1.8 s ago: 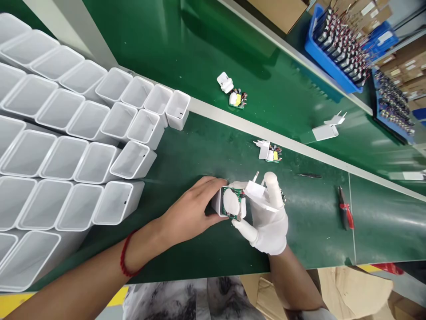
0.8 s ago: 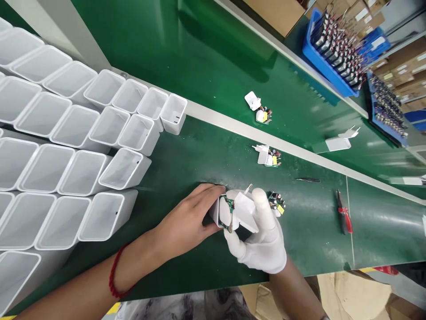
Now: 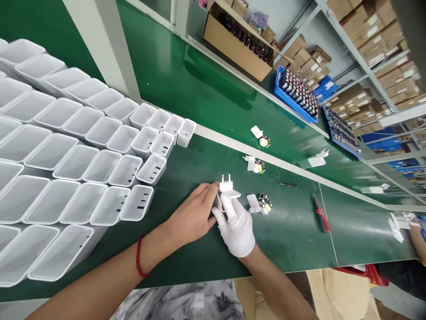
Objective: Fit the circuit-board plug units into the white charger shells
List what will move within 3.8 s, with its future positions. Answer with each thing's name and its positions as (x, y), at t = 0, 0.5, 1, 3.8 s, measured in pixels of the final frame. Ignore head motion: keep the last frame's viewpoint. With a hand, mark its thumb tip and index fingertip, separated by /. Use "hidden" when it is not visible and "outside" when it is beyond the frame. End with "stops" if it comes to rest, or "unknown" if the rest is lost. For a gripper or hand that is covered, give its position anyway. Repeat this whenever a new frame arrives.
white charger shell: (222, 201) (249, 199) (225, 199) (313, 163)
circuit-board plug unit: (228, 191) (274, 199) (235, 190) (320, 155)
white charger shell: (152, 169) (152, 169) (152, 169) (171, 166)
circuit-board plug unit: (262, 138) (262, 138) (262, 138) (323, 163)
left hand: (212, 211)/(224, 186) (211, 195)/(211, 171) (211, 187)/(213, 178) (172, 176)/(173, 180)
right hand: (218, 209)/(220, 192) (241, 206)/(242, 188) (238, 202)/(242, 187) (337, 158)/(326, 146)

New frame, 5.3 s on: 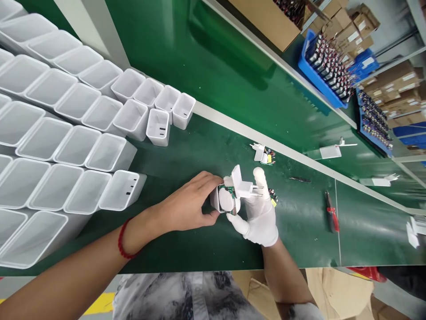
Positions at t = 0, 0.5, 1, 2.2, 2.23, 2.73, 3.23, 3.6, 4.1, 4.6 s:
white charger shell: (219, 198) (219, 199) (221, 199) (251, 180) (239, 179) (227, 180) (241, 169) (244, 168) (257, 110) (327, 138)
circuit-board plug unit: (232, 194) (230, 193) (228, 188) (279, 166) (261, 167) (223, 171) (259, 149) (249, 139) (254, 94) (334, 126)
left hand: (214, 208)/(225, 188) (214, 209)/(226, 187) (214, 207)/(225, 186) (202, 186)/(209, 163) (201, 184)/(208, 162) (201, 175)/(204, 164) (200, 174)/(204, 164) (204, 178)/(209, 168) (204, 181)/(212, 174) (205, 182)/(212, 176)
right hand: (228, 215)/(258, 169) (225, 215)/(251, 171) (226, 212)/(254, 173) (253, 193)/(261, 179) (247, 191)/(252, 177) (236, 193)/(252, 172) (248, 168)/(244, 154) (257, 159)/(240, 156) (260, 119)/(273, 102) (272, 114)/(287, 102)

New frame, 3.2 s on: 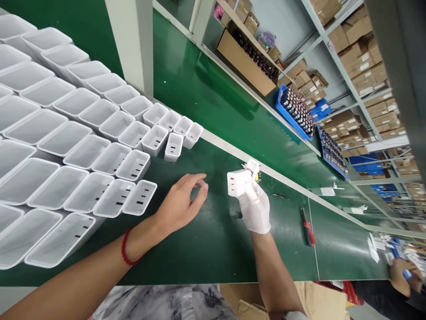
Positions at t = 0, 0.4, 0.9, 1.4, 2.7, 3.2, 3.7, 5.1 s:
white charger shell: (238, 183) (241, 182) (250, 140) (297, 167) stops
circuit-board plug unit: (252, 169) (246, 162) (247, 131) (296, 158) stops
white charger shell: (140, 197) (140, 197) (140, 197) (140, 197) (215, 198) (220, 207) (219, 204) (223, 206)
circuit-board plug unit: (252, 172) (252, 172) (252, 172) (252, 172) (258, 199) (244, 202) (236, 204) (229, 197)
left hand: (205, 186)/(207, 179) (208, 190)/(210, 183) (207, 193)/(212, 188) (206, 195)/(211, 190) (215, 212)/(220, 186) (213, 216)/(230, 193) (219, 213)/(226, 194) (216, 212)/(224, 194)
right hand: (242, 183)/(238, 172) (249, 176)/(235, 173) (250, 146)/(259, 134) (258, 142)/(269, 134) (267, 213)/(264, 183) (251, 216)/(260, 178) (234, 217)/(254, 181) (224, 219)/(243, 184)

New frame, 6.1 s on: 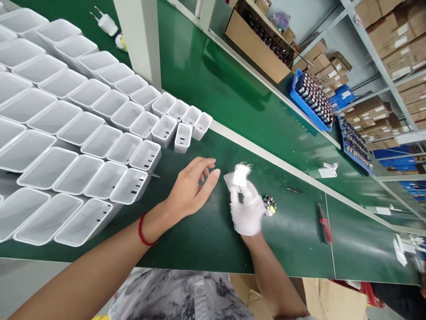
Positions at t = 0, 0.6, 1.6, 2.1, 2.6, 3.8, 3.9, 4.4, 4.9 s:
white charger shell: (234, 189) (236, 183) (269, 129) (331, 160) stops
circuit-board plug unit: (239, 183) (235, 177) (277, 118) (338, 155) stops
white charger shell: (183, 137) (183, 137) (190, 143) (202, 153) (216, 170) (224, 188) stops
circuit-board plug unit: (113, 31) (113, 31) (113, 31) (113, 31) (197, 68) (245, 176) (243, 177) stops
left hand: (217, 172)/(217, 164) (214, 167)/(215, 168) (189, 166)/(206, 152) (207, 168)/(215, 161) (212, 183)/(224, 158) (225, 198)/(230, 178) (225, 197)/(230, 178) (222, 196)/(230, 179) (220, 195)/(232, 179)

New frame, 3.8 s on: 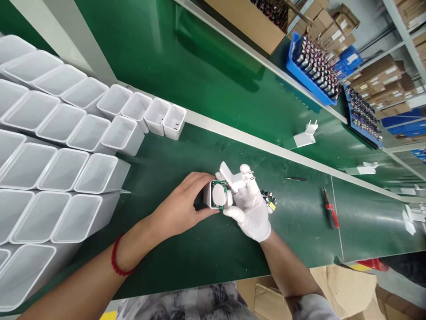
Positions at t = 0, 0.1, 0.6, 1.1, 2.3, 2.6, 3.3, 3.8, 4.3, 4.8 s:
white charger shell: (210, 195) (209, 195) (209, 197) (211, 198) (214, 191) (218, 188) (225, 184) (248, 180) (223, 175) (207, 191)
circuit-board plug unit: (223, 190) (221, 190) (219, 185) (224, 182) (213, 177) (215, 179) (218, 182) (252, 154) (233, 172) (201, 197)
left hand: (214, 205)/(217, 181) (213, 204)/(217, 182) (210, 204)/(217, 183) (208, 203)/(219, 183) (212, 210)/(214, 180) (195, 180)/(190, 160) (188, 176)/(190, 165) (189, 175)/(191, 167) (197, 181)/(198, 167) (203, 196)/(213, 177)
right hand: (226, 213)/(245, 164) (224, 213)/(243, 167) (222, 213)/(243, 170) (220, 215)/(238, 169) (227, 202)/(230, 182) unknown

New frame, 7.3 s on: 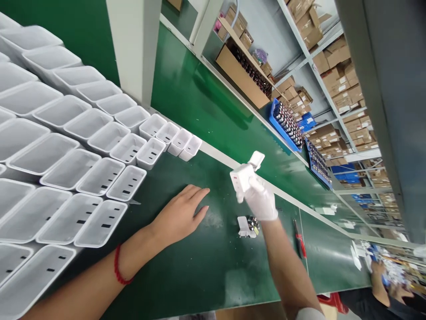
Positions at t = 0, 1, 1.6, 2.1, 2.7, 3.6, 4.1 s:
white charger shell: (242, 179) (295, 176) stops
circuit-board plug unit: (256, 161) (296, 171) stops
white charger shell: (191, 148) (191, 148) (207, 173) (217, 199) (217, 206) (220, 209) (219, 210)
circuit-board plug unit: (249, 227) (246, 224) (289, 218) (255, 203) (241, 200) (234, 207) (233, 207)
left hand: (205, 203)/(210, 191) (201, 193)/(204, 171) (210, 190)/(214, 184) (217, 209)/(220, 181) (219, 225)/(218, 191) (218, 214)/(227, 196) (215, 213)/(224, 197)
right hand: (249, 174)/(238, 169) (260, 238)/(244, 215) (299, 229)/(281, 200) (261, 221)/(271, 177) (245, 215)/(266, 176) (237, 225)/(269, 189) (235, 221)/(265, 191)

